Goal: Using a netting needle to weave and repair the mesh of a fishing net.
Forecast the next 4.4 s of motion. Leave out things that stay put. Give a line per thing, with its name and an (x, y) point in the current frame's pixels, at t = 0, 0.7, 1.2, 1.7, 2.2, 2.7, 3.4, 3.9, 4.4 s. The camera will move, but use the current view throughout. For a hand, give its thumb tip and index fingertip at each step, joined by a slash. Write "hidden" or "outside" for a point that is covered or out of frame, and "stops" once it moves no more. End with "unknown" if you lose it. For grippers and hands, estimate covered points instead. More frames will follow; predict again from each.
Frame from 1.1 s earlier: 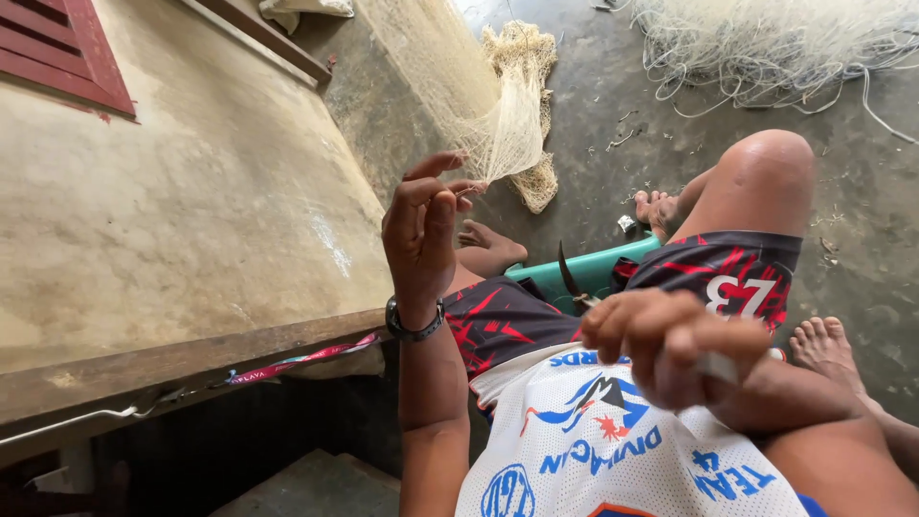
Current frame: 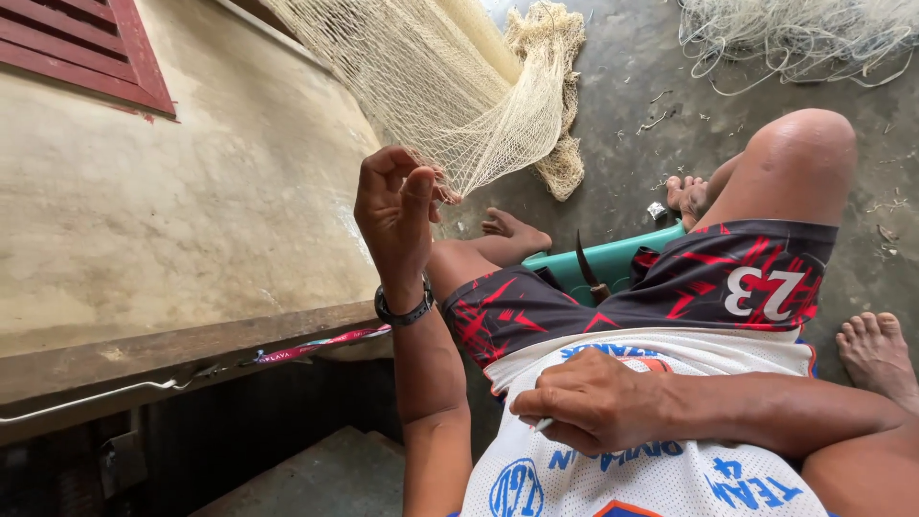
cream fishing net: (474, 101) (465, 98) (470, 107) (452, 99) (454, 103) (435, 131) (463, 152) (432, 163) (394, 167)
white netting needle: (540, 424) hidden hidden hidden hidden (497, 336) stops
knife with dark handle: (592, 274) (592, 274) (592, 274) (592, 274) (592, 274) (592, 274) (581, 270) (524, 265) (441, 289)
left hand: (422, 171)/(415, 166) (397, 156)/(403, 163) (411, 182)/(411, 159) (428, 171)/(398, 155) (356, 207)/(360, 197) (326, 246)/(330, 237) (305, 239)/(316, 239) (323, 248)/(329, 238) (338, 246)/(348, 238)
right hand: (538, 418)/(518, 410) (522, 424)/(532, 419) (497, 370)/(491, 360) (488, 363)/(460, 331) (479, 376)/(454, 366) (580, 264)/(585, 256) (582, 286)/(597, 275) (523, 271)/(515, 266) (414, 292)/(405, 278)

